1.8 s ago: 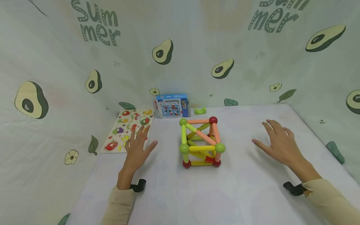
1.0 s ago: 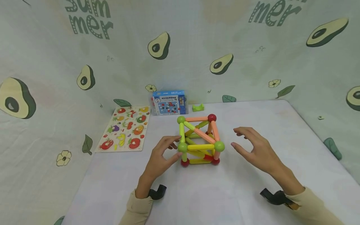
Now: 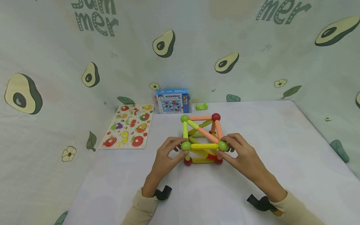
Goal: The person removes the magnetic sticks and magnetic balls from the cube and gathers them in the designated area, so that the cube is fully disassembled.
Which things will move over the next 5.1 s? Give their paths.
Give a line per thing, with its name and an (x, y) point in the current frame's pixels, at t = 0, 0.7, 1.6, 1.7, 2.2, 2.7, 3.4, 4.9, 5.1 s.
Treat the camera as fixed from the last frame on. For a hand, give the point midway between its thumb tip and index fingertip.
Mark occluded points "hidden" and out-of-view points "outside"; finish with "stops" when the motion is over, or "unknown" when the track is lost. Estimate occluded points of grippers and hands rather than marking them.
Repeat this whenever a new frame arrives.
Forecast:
green magnetic ball: (223, 146) (223, 145) (222, 148) (222, 148) (223, 146) (224, 147) (228, 145) (258, 139) (259, 137)
short red magnetic stick: hidden hidden hidden hidden hidden hidden (218, 146) (241, 131) (239, 132)
pink magnetic stick: (209, 135) (209, 135) (209, 135) (209, 135) (209, 135) (209, 135) (212, 134) (249, 127) (244, 130)
right hand: (221, 149) (222, 148) (220, 150) (220, 149) (221, 147) (222, 148) (226, 145) (245, 133) (245, 134)

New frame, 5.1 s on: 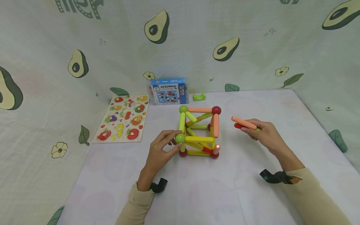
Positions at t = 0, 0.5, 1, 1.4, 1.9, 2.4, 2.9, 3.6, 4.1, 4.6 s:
green magnetic ball: (258, 130) (255, 129) (257, 121) (246, 115) (243, 110) (240, 106) (237, 101) (221, 94) (218, 96) (218, 96)
pink magnetic stick: (244, 122) (242, 126) (246, 116) (237, 111) (229, 113) (226, 116) (228, 118) stops
right hand: (244, 127) (246, 130) (250, 119) (241, 113) (232, 114) (230, 120) (237, 101) (222, 93) (220, 95) (223, 89)

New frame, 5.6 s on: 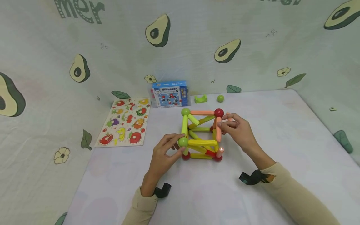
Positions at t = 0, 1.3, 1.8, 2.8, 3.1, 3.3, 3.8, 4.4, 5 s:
pink magnetic stick: (219, 129) (240, 118) (236, 119) stops
right hand: (222, 122) (242, 110) (239, 112) (238, 112) (236, 112) (230, 118) (221, 132) (210, 145) (212, 145)

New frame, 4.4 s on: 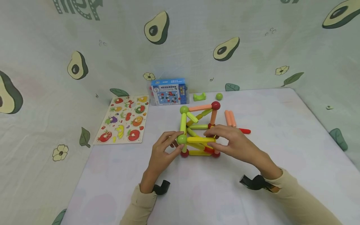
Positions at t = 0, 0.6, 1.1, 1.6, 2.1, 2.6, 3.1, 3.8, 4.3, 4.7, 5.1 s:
yellow magnetic stick: (201, 140) (200, 142) (223, 114) (235, 107) (241, 111) (240, 115) (236, 117) stops
right hand: (209, 143) (211, 143) (233, 119) (245, 109) (248, 113) (246, 117) (242, 121) (238, 120) (240, 116) (222, 125) (216, 136)

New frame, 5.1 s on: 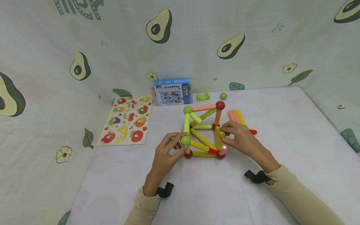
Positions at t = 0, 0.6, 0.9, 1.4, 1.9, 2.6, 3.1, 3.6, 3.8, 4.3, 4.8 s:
yellow magnetic stick: (220, 132) (222, 133) (225, 131) (229, 129) (241, 116) (248, 114) (246, 116) (244, 117) stops
right hand: (221, 137) (225, 137) (228, 135) (231, 133) (247, 119) (253, 116) (253, 120) (250, 122) (248, 123) (246, 122) (230, 145)

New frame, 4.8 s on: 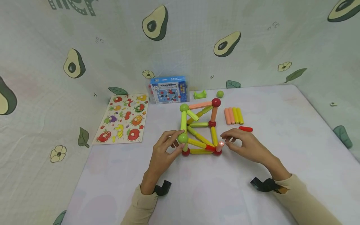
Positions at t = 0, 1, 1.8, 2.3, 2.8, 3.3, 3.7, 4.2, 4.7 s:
pink magnetic stick: (220, 146) (224, 140) (244, 114) (247, 110) (247, 112) (245, 114) stops
right hand: (226, 143) (225, 149) (247, 120) (252, 113) (250, 114) (249, 116) (249, 118) (244, 118) (211, 119)

